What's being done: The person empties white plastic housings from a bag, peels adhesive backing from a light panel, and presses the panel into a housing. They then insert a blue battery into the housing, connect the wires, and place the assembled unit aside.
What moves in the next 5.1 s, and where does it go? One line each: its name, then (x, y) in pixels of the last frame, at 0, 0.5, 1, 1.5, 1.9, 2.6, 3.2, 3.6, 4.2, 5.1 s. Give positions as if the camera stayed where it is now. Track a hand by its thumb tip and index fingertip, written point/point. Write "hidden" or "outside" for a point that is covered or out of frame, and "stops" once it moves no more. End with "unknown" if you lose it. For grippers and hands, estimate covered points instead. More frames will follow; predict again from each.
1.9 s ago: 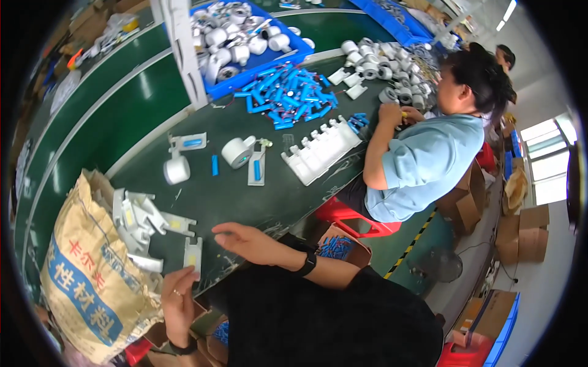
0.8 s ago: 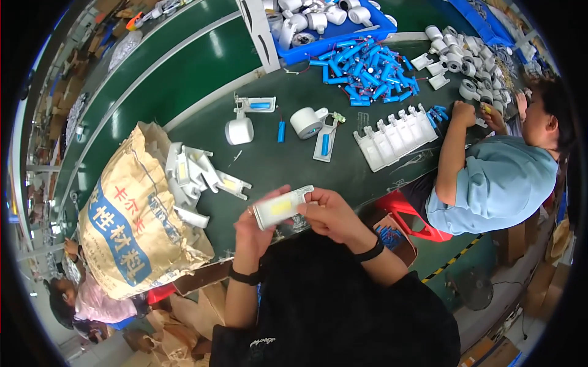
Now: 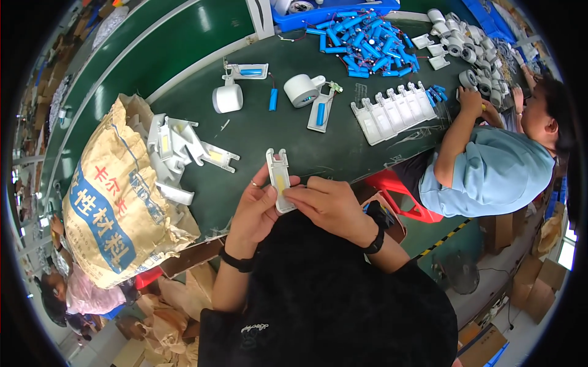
white plastic housing: (280, 181) (284, 181) (351, 146) (361, 132) stops
white plastic housing: hidden hidden hidden hidden hidden (239, 143) (240, 166) (261, 167) (336, 146) (330, 147)
white plastic housing: (219, 157) (219, 157) (219, 157) (219, 157) (220, 159) (262, 172) (262, 172) (262, 172) (262, 172) (249, 188)
yellow adhesive backing strips: (279, 183) (284, 185) (409, 153) (401, 179) (343, 191) hidden hidden (304, 181) (396, 160) hidden
left hand: (270, 186)/(273, 159) (276, 188)/(281, 161) (345, 153)/(338, 134) (339, 152)/(320, 128) (212, 162)/(221, 142) (239, 140)/(234, 113) (237, 162)/(243, 138) (256, 166)/(259, 141) (327, 163)/(317, 142) (261, 206)/(235, 159)
right hand: (297, 202)/(289, 192) (296, 202)/(292, 196) (408, 162)/(411, 161) (409, 171)/(405, 176) (344, 156)/(345, 179) (262, 152)/(261, 164) (267, 183)/(257, 178) (278, 179)/(276, 172) (405, 157)/(399, 156) (275, 181)/(276, 194)

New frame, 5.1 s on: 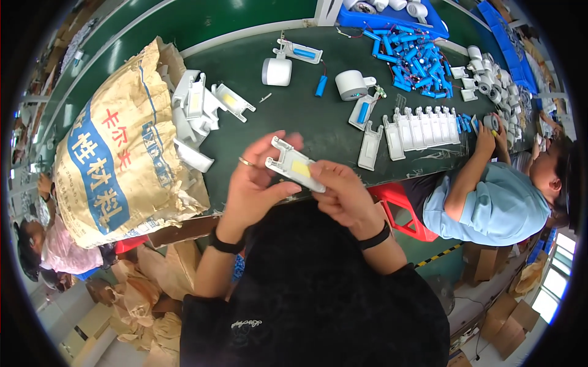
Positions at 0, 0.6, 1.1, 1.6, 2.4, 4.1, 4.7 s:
white plastic housing: (297, 166) (287, 166) (293, 166) (299, 168) (309, 180) (443, 161) (443, 161)
white plastic housing: (232, 102) (232, 102) (232, 102) (232, 102) (232, 102) (273, 113) (292, 150)
yellow adhesive backing strips: hidden hidden hidden hidden (346, 178) (331, 165) (344, 183)
left hand: (298, 188)/(281, 133) (276, 163)/(285, 138) (283, 162)/(294, 140) (288, 162)/(297, 143) (303, 174)/(312, 156) (273, 119)/(255, 94) (280, 156)/(285, 124)
right hand: (313, 166)/(309, 179) (301, 187)/(293, 180) (311, 189)/(305, 180) (311, 189)/(304, 182) (335, 174)/(336, 167) (306, 154)/(307, 140) (312, 172)/(309, 166)

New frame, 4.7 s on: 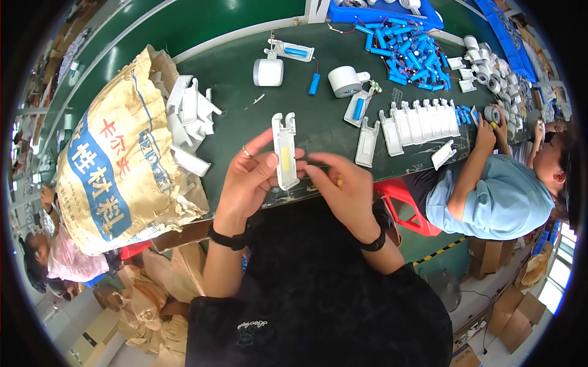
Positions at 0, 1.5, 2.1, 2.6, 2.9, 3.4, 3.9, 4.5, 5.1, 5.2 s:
white plastic housing: (286, 151) (419, 155) (411, 157) stops
white plastic housing: hidden hidden hidden (205, 110) (211, 108) (277, 157) (286, 160) (341, 150) stops
white plastic housing: (190, 161) (190, 161) (190, 161) (190, 161) (190, 161) (190, 161) (190, 161) (190, 161) (198, 145) (206, 155)
yellow adhesive backing strips: (340, 183) (422, 199) (409, 216) hidden hidden hidden hidden (393, 166) (342, 188) hidden
left hand: (273, 158)/(278, 126) (414, 152)/(412, 145) (243, 115)/(238, 99) (198, 122)/(208, 95) (209, 113)/(219, 96) (257, 135)/(270, 118) (277, 150)/(286, 130) (321, 146)/(316, 133) (197, 165)/(202, 130) (207, 151)/(205, 113)
right hand: (308, 172)/(304, 166) (421, 206)/(427, 201) (417, 199)/(409, 208) (327, 176)/(331, 189) (342, 169)/(333, 179) (291, 176)/(282, 167) (301, 185)/(294, 178) (404, 164)/(403, 166) (338, 150)/(330, 166) (308, 166)/(297, 152)

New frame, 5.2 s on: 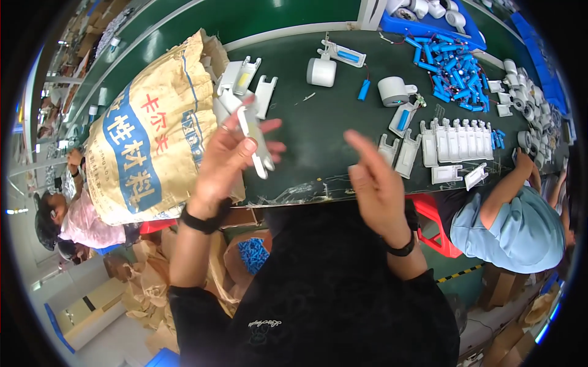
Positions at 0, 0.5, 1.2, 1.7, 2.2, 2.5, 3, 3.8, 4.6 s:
white plastic housing: (254, 142) (309, 161) (313, 162) (315, 162) (322, 170) (347, 164) (330, 139) stops
white lamp assembly with battery: (397, 93) (397, 93) (397, 93) (397, 93) (397, 93) (397, 93) (397, 93) (397, 93) (385, 90)
yellow adhesive backing strips: hidden hidden hidden hidden (366, 142) (427, 179) hidden hidden hidden
left hand: (256, 139)/(255, 102) (292, 153)/(307, 125) (302, 151)/(314, 131) (303, 146)/(318, 134) (320, 154)/(332, 149) (354, 154)/(354, 145) (257, 146)/(254, 124) (246, 213)/(242, 206) (321, 76)/(300, 49)
right hand: (355, 167)/(347, 152) (318, 176)/(311, 163) (323, 177)/(316, 169) (326, 177)/(317, 167) (374, 152)/(376, 146) (433, 163)/(428, 169) (289, 233)/(294, 234) (240, 193)/(238, 200) (375, 101)/(393, 70)

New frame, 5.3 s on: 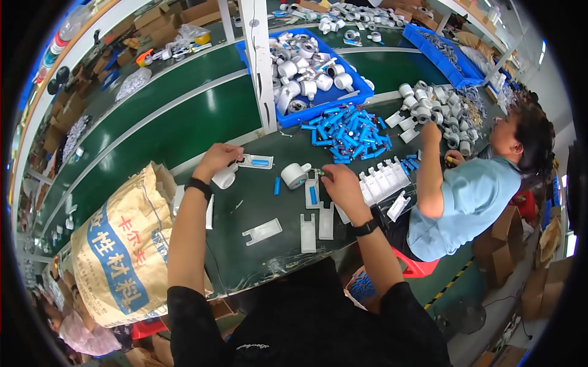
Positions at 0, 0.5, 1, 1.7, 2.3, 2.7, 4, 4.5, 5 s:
white lamp assembly with battery: (228, 172) (227, 175) (228, 176) (229, 176) (231, 174) (229, 174) (203, 145) (160, 138) (160, 138)
white lamp assembly with battery: (298, 176) (292, 177) (287, 179) (287, 180) (289, 179) (288, 179) (231, 149) (177, 125) (177, 125)
left hand: (240, 151)/(239, 153) (240, 155)/(240, 158) (237, 152)/(240, 155) (238, 155)/(240, 154) (238, 156)/(240, 153) (236, 157)/(239, 153) (214, 159)/(203, 142) (176, 147)/(166, 143) (213, 223)/(203, 213)
right hand: (324, 179)/(325, 168) (316, 173)/(317, 165) (314, 171)/(310, 163) (306, 170)/(308, 163) (307, 170)/(311, 168) (306, 170)/(310, 166) (237, 162)/(249, 143) (213, 175)/(205, 165) (232, 203)/(221, 190)

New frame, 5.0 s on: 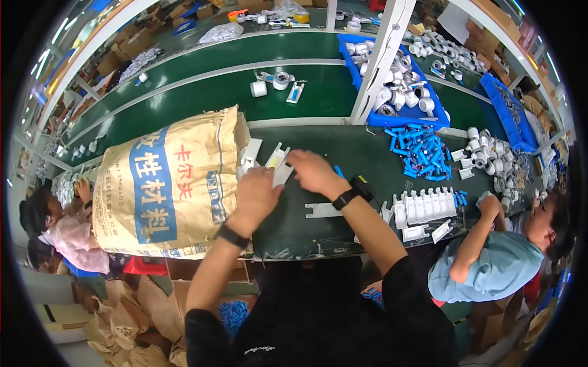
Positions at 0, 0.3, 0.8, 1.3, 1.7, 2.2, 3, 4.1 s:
white plastic housing: (282, 172) (280, 171) (261, 156) (284, 199) (278, 189) (266, 199) (300, 196) (376, 179)
white lamp assembly with battery: (485, 199) (485, 199) (485, 199) (485, 199) (322, 140) (285, 136) stops
blue battery: (339, 172) (345, 170) (424, 135) hidden hidden hidden hidden hidden
yellow adhesive backing strip: hidden hidden hidden (287, 200) (279, 191) (264, 202) (302, 197) (404, 218)
left hand: (278, 185)/(271, 172) (284, 185)/(277, 169) (261, 175)/(258, 151) (278, 204)/(281, 186) (269, 195)/(278, 181) (253, 204)/(264, 193) (295, 205)/(295, 185) (377, 183)/(379, 180)
right hand: (300, 174)/(296, 158) (346, 175)/(351, 166) (425, 142)/(429, 136) (372, 168)/(377, 140) (317, 154)/(322, 128) (283, 166)/(283, 146) (311, 211)/(310, 205) (408, 227)/(411, 223)

